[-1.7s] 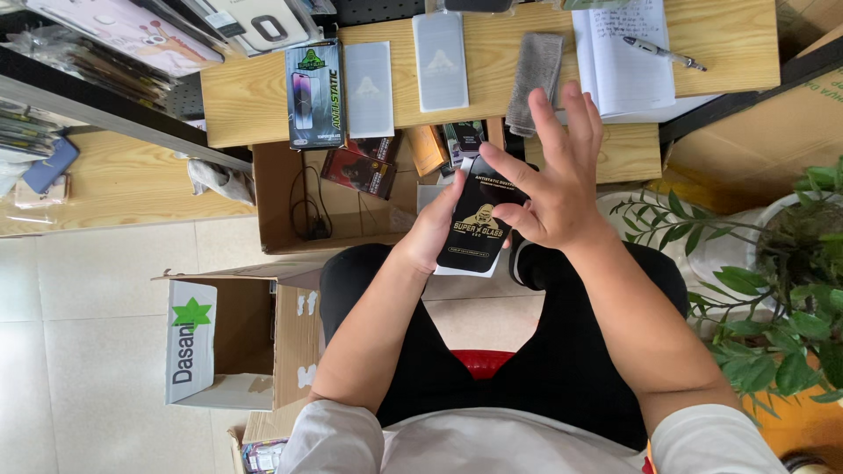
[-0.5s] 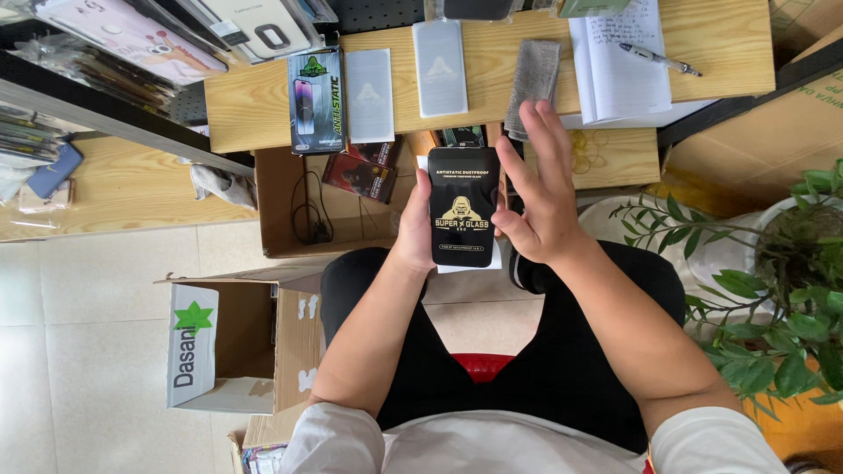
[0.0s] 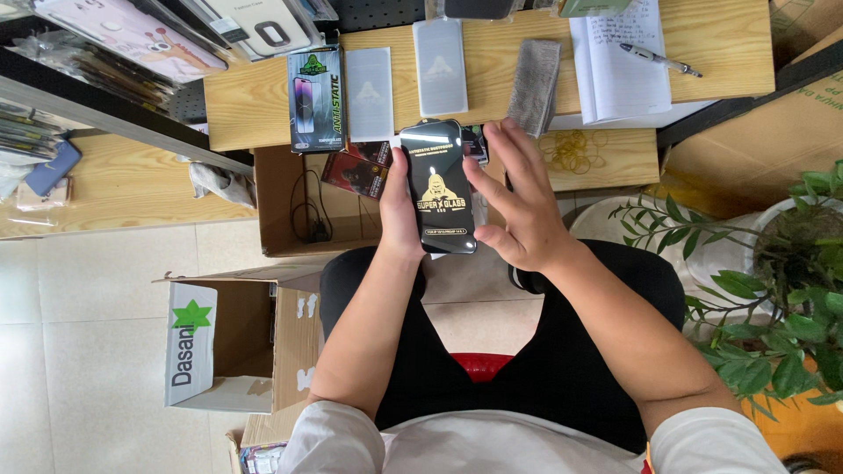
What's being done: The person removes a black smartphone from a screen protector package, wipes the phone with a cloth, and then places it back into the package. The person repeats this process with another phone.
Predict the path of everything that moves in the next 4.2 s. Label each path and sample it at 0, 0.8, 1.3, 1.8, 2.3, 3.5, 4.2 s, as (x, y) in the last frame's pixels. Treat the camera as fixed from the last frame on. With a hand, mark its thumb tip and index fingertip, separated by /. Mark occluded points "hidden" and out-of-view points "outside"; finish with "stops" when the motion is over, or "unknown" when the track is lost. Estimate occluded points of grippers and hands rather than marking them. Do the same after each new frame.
black glass screen protector with gold logo: (439, 188) (387, 153) (408, 158) (410, 160) (406, 159) (514, 197) (515, 193)
white translucent sleeve: (437, 255) (423, 212) (439, 218) (436, 221) (433, 219) (475, 201) (450, 172)
left hand: (400, 144)/(452, 141) (334, 125)/(355, 86) (350, 130)/(373, 96) (355, 130)/(387, 98) (350, 130)/(381, 97) (513, 212)/(493, 140) (473, 176)/(451, 120)
right hand: (477, 238)/(462, 161) (463, 259)/(437, 203) (458, 269)/(427, 217) (468, 261)/(438, 214) (466, 269)/(438, 219) (515, 193)/(487, 146) (545, 154)/(513, 113)

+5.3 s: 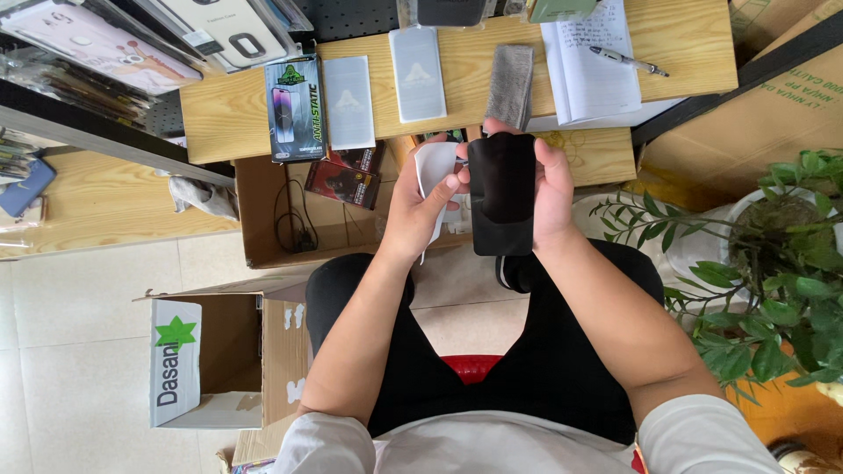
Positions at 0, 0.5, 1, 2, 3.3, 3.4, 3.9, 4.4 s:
black glass screen protector with gold logo: (502, 195) (500, 194) (505, 194) (505, 193) (466, 189) (471, 193) (523, 165) (563, 146)
white translucent sleeve: (436, 187) (437, 200) (443, 197) (444, 196) (460, 262) (462, 265) (462, 210) (474, 213)
left hand: (454, 177)/(441, 139) (457, 177)/(464, 166) (461, 179)/(466, 170) (461, 177)/(466, 162) (434, 177)/(487, 185) (442, 182)/(490, 183) (462, 172)/(466, 197) (484, 205)/(474, 218)
right hand: (537, 145)/(485, 123) (535, 143)/(487, 117) (544, 147)/(494, 120) (544, 148)/(492, 123) (522, 168)/(481, 150) (512, 175)/(479, 152) (553, 159)/(526, 92) (617, 111)/(556, 80)

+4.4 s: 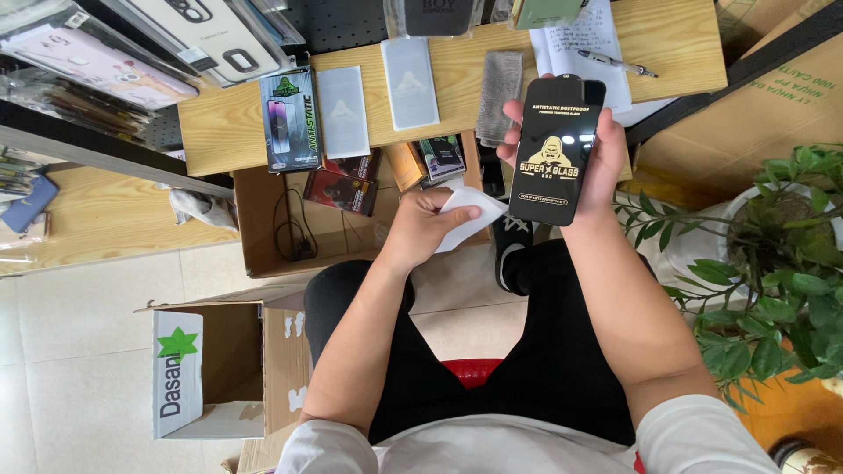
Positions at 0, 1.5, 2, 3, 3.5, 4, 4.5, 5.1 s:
black glass screen protector with gold logo: (552, 150) (483, 175) (460, 168) hidden hidden hidden hidden hidden
white translucent sleeve: (468, 217) (474, 247) (455, 230) (470, 220) (412, 176) (449, 159) (449, 162) (443, 152)
left hand: (477, 210)/(468, 222) (489, 206)/(485, 210) (465, 189)/(460, 200) (490, 220)/(495, 199) (417, 159)/(409, 151) (445, 168)/(415, 149) (443, 170)/(411, 159) (410, 157)/(402, 144)
right hand: (603, 114)/(543, 85) (551, 118)/(496, 117) (466, 189)/(465, 154) (490, 174)/(483, 162) (445, 216)/(447, 215) (455, 160)/(481, 147) (450, 164)/(488, 159) (469, 150)/(477, 145)

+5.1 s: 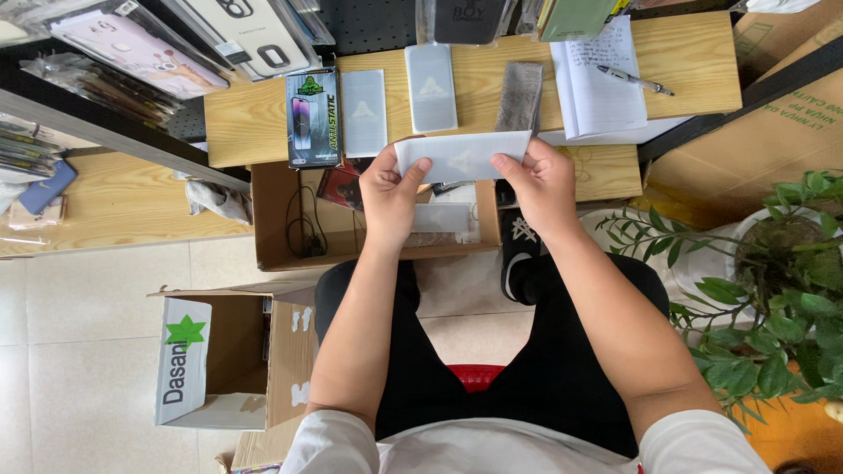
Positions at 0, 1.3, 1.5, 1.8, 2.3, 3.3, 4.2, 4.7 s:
white translucent sleeve: (462, 157) (472, 162) (471, 163) (462, 157) (458, 159) (432, 89) stops
white translucent sleeve: (364, 113) (364, 113) (364, 113) (364, 113) (364, 113) (364, 113) (365, 113) (396, 135)
left hand: (430, 160)/(423, 147) (464, 171)/(433, 167) (462, 170)/(432, 167) (440, 157)/(431, 155) (427, 159)/(424, 160) (452, 198)/(436, 193) (371, 145)/(373, 157) (404, 158)/(398, 157)
right hand: (488, 157)/(496, 152) (470, 166)/(507, 160) (473, 165)/(508, 162) (481, 160)/(494, 158) (486, 160)/(487, 161) (438, 137)/(428, 117) (493, 162)/(491, 173) (492, 140)/(490, 154)

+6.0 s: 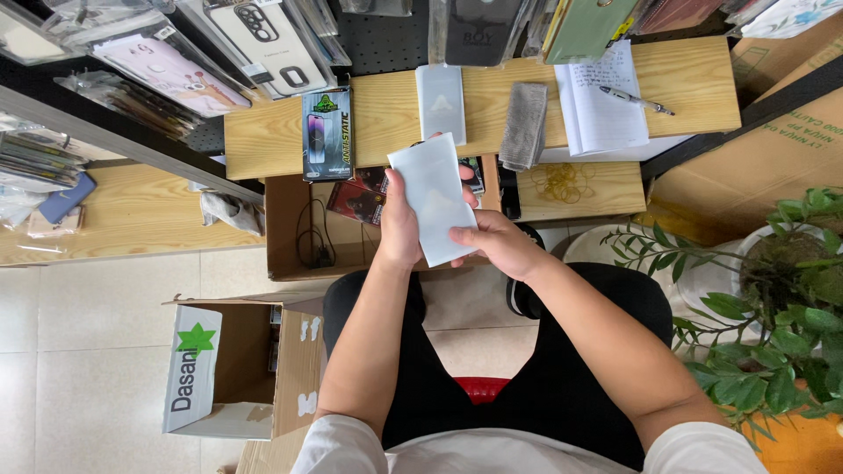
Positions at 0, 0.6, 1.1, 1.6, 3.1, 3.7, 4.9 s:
white translucent sleeve: (433, 199) (436, 196) (452, 213) (505, 254) (493, 287) (477, 276) (384, 151)
black glass screen protector with gold logo: hidden (421, 138) (445, 148) (521, 187) (496, 225) (480, 215) (422, 187)
left hand: (372, 156)/(474, 158) (385, 161)/(472, 168) (417, 166)/(483, 183) (479, 201)/(545, 233) (465, 190)/(527, 206) (457, 181)/(505, 187) (383, 164)/(443, 156)
right hand: (448, 231)/(446, 240) (454, 226)/(451, 228) (509, 179)/(502, 175) (565, 194)/(501, 159) (527, 163)/(491, 156) (499, 212)/(492, 149) (431, 296)/(406, 251)

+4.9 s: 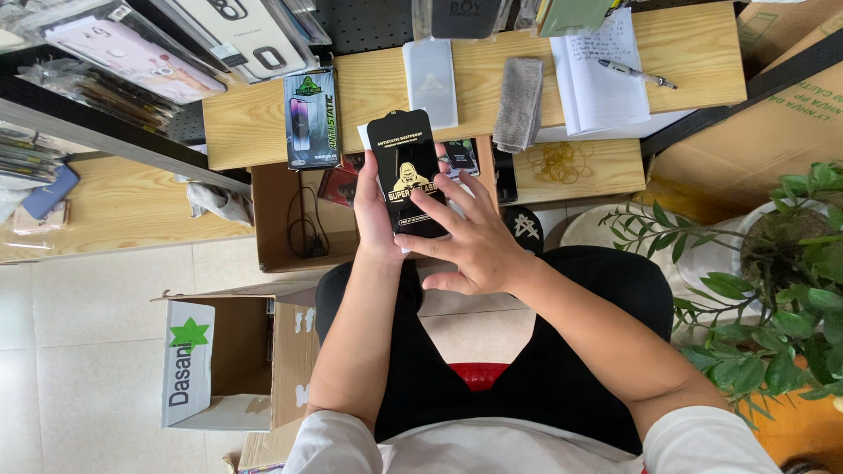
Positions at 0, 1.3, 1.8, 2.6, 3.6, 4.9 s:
white translucent sleeve: (366, 137) (437, 157) (392, 138) (448, 272) (445, 164) (365, 141)
black glass screen protector with gold logo: (410, 175) (463, 205) (426, 182) (472, 217) (470, 208) (414, 176)
left hand: (367, 151)/(431, 141) (437, 175)/(484, 170) (383, 145)/(456, 147) (453, 178)/(498, 192) (455, 185)/(485, 170) (377, 142)/(433, 140)
right hand: (421, 290)/(393, 243) (505, 190)/(499, 128) (428, 282)/(400, 241) (478, 225)/(457, 173) (488, 201)/(483, 137) (476, 214)/(444, 181)

